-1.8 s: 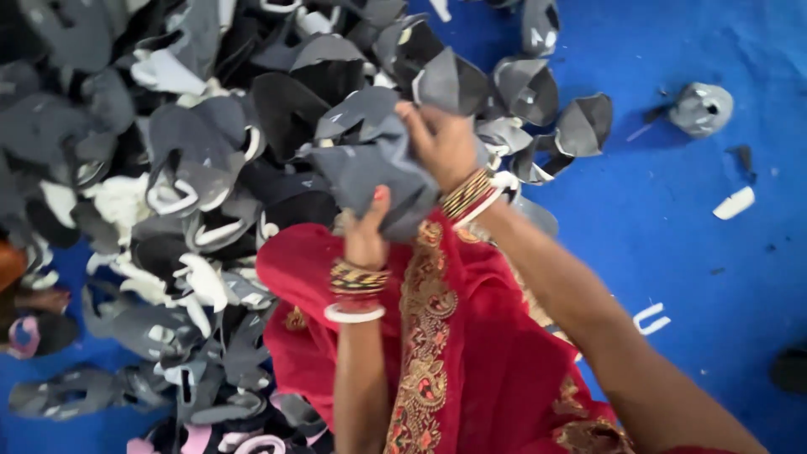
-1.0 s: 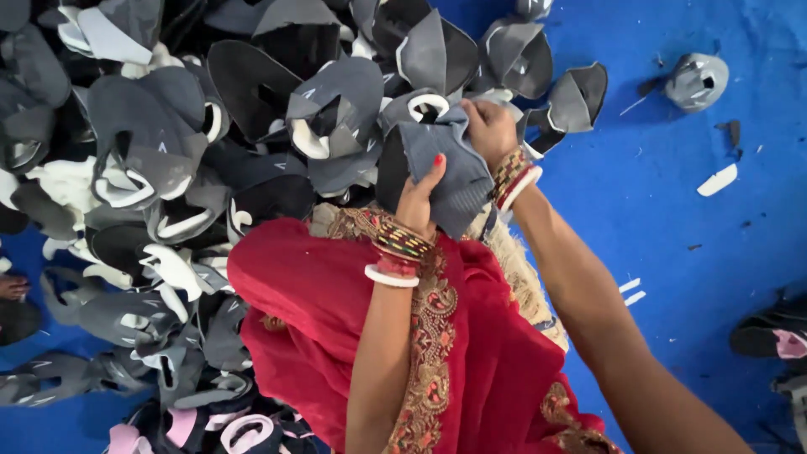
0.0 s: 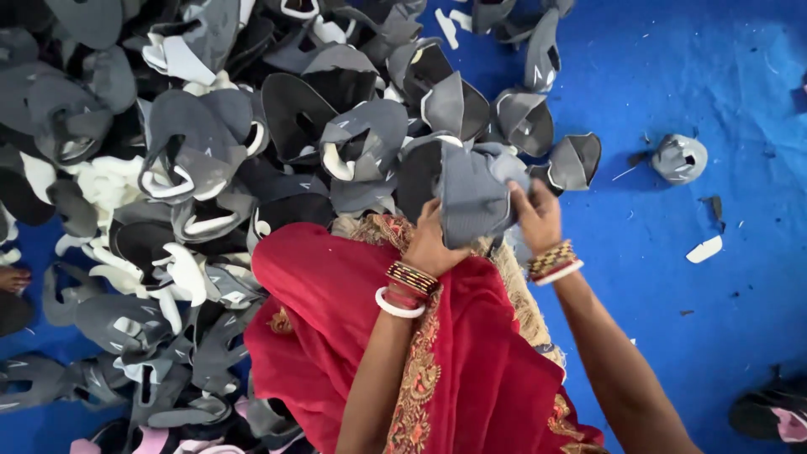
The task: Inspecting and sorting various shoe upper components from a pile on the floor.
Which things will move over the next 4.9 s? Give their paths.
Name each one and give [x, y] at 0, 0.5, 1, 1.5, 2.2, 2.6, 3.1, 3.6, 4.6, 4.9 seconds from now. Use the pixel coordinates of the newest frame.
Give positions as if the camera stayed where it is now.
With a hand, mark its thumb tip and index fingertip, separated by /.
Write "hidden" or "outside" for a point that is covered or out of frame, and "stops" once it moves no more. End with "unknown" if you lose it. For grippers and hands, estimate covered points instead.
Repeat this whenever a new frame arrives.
gray shoe upper: [464, 192] [474, 218] [479, 208] [493, 155] [438, 204] [452, 192] [456, 171] [451, 162] hidden hidden
gray shoe upper with white collar: [363, 139] [363, 139] [363, 139] [363, 139] [363, 139] [363, 139] [363, 139] [363, 139] [363, 139] [354, 122]
left hand: [475, 245]/[462, 208] [472, 221]/[469, 201] [475, 214]/[468, 202] [454, 229]/[464, 199] [469, 237]/[464, 212] [484, 216]/[484, 209] [481, 194]/[474, 178] [475, 191]/[474, 182] [315, 226]/[326, 211] [307, 213]/[317, 197]
right hand: [513, 182]/[514, 192] [473, 226]/[489, 183] [502, 187]/[500, 181] [534, 170]/[516, 152] [483, 248]/[478, 216] [517, 204]/[510, 192] [508, 178]/[502, 178] [503, 171]/[504, 173] outside [345, 149]/[346, 149]

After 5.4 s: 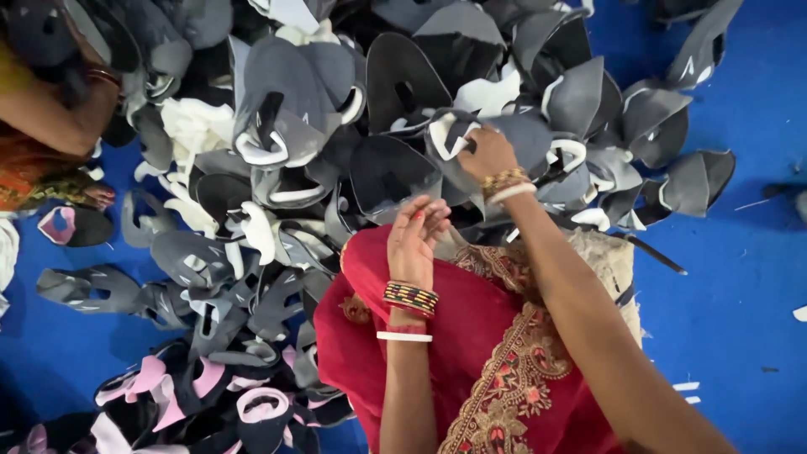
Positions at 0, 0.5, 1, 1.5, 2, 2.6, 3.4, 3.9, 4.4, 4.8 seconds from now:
gray shoe upper with white collar: [485, 146] [458, 262] [499, 296] [466, 288] [462, 269] [475, 301] [495, 258] [596, 227] [585, 217] [563, 221]
left hand: [417, 212]/[424, 196] [436, 260]/[448, 229] [465, 266]/[460, 238] [430, 262]/[423, 249] [444, 265]/[425, 240] [426, 306]/[501, 251] [484, 266]/[478, 228] [592, 216]/[593, 209] [608, 243]/[601, 219] [606, 261]/[599, 231]
right hand: [468, 150]/[471, 139] [540, 270]/[510, 239] [576, 283]/[551, 276] [528, 299]/[520, 291] [517, 306]/[531, 273] [487, 355]/[498, 321] [547, 169]/[545, 178] [670, 173]/[678, 194] [644, 161]/[643, 177] [629, 167]/[626, 183]

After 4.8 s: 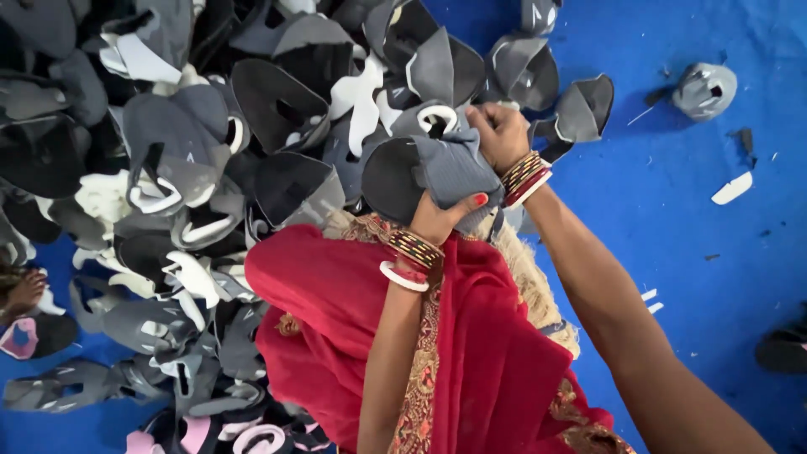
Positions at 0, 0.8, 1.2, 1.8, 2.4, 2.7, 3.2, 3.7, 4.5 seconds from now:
gray shoe upper with white collar: [431, 177] [458, 166] [467, 207] [474, 199] [408, 188] [406, 203] [437, 168] [440, 160] [408, 349]
left hand: [478, 199]/[469, 175] [452, 235]/[442, 191] [474, 218]/[461, 194] [468, 210]/[459, 191] [431, 259]/[437, 239] [460, 245]/[457, 221] [477, 198]/[475, 196] [469, 189]/[462, 181] [382, 342]/[398, 317]
right hand: [469, 111]/[478, 126] [556, 225]/[482, 152] [474, 196]/[480, 183] [490, 173]/[485, 169] [484, 215]/[462, 196] [459, 242]/[453, 197] [505, 180]/[502, 169] [496, 165]/[493, 165] [427, 343]/[418, 311]

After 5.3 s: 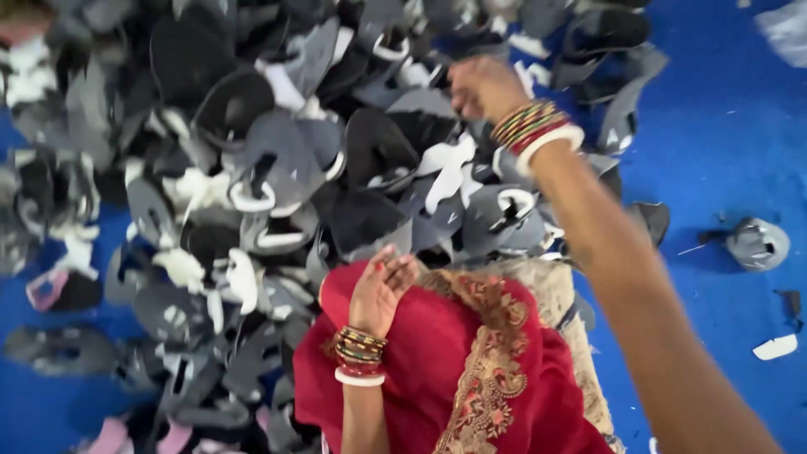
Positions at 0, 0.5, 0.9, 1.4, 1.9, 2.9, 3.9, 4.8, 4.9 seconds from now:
gray shoe upper with black lining: [369, 227] [375, 211] [400, 145] [430, 255] [429, 317] [430, 307] [434, 241] [526, 238] [526, 236]
left hand: [377, 270]/[390, 253] [374, 264]/[391, 247] [409, 272]/[431, 269] [411, 287]/[401, 246] [401, 288]/[411, 260] [410, 278]/[409, 259] [447, 242]/[446, 220] [503, 234]/[509, 230] [511, 230]/[514, 228]
right hand: [455, 80]/[454, 86] [393, 240]/[387, 230] [426, 229]/[420, 220] [461, 290]/[452, 267] [470, 317]/[445, 271] [442, 326]/[436, 250] [511, 213]/[508, 212] [562, 194]/[570, 215] [569, 194]/[576, 213]

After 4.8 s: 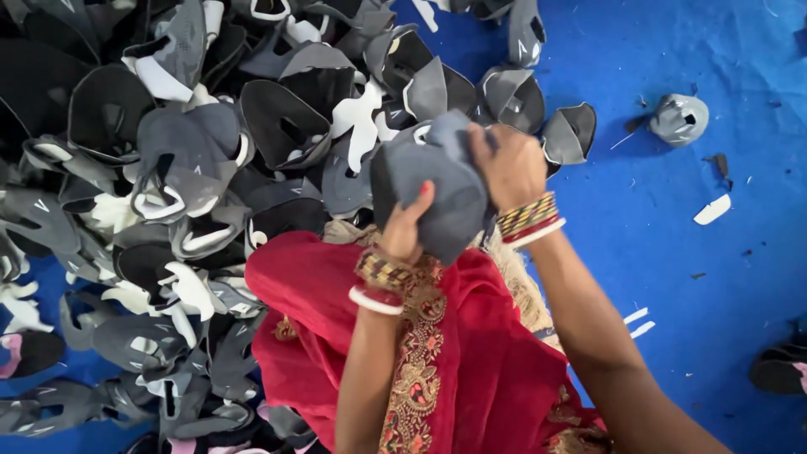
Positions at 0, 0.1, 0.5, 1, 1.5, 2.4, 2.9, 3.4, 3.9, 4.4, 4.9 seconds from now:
gray shoe upper with black lining: [432, 187] [437, 185] [431, 178] [420, 186] [449, 171] [465, 203] [469, 163] [414, 193] [430, 186] [427, 178] [437, 308]
left hand: [421, 187]/[432, 179] [430, 180]/[440, 176] [438, 175]/[450, 169] [464, 210]/[459, 187] [459, 236]/[458, 211] [457, 212]/[441, 196] [451, 260]/[445, 205] [437, 260]/[438, 216] [469, 211]/[464, 198] [460, 200]/[456, 185] [379, 329]/[406, 311]
right hand: [468, 129]/[485, 148] [478, 126]/[493, 144] [458, 123]/[466, 130] [461, 132]/[471, 144] [505, 166]/[507, 166] [479, 168]/[480, 157] [522, 185]/[513, 178] [448, 253]/[451, 206] [501, 191]/[490, 173] [483, 166]/[481, 167] [439, 269]/[426, 237]

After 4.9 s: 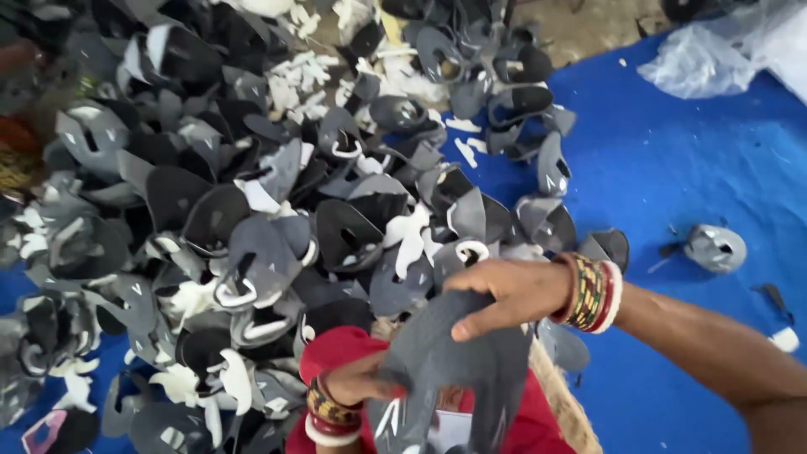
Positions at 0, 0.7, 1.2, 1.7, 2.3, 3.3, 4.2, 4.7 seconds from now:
gray shoe upper with white collar: [256, 262] [256, 262] [256, 262] [256, 262] [335, 249] [360, 332] [366, 337] [365, 314]
left hand: [400, 394]/[426, 381] [341, 339]/[356, 315] [335, 326]/[352, 303] [338, 312]/[360, 291] [320, 318]/[336, 296] [346, 322]/[356, 303] [348, 321]/[356, 305] [359, 309]/[365, 289]
right hand: [455, 326]/[445, 302] [424, 17]/[417, 29] [347, 268]/[350, 267] [281, 262]/[238, 259] [355, 278]/[338, 270] [404, 326]/[402, 318] [399, 323]/[395, 318] [406, 300]/[398, 258]

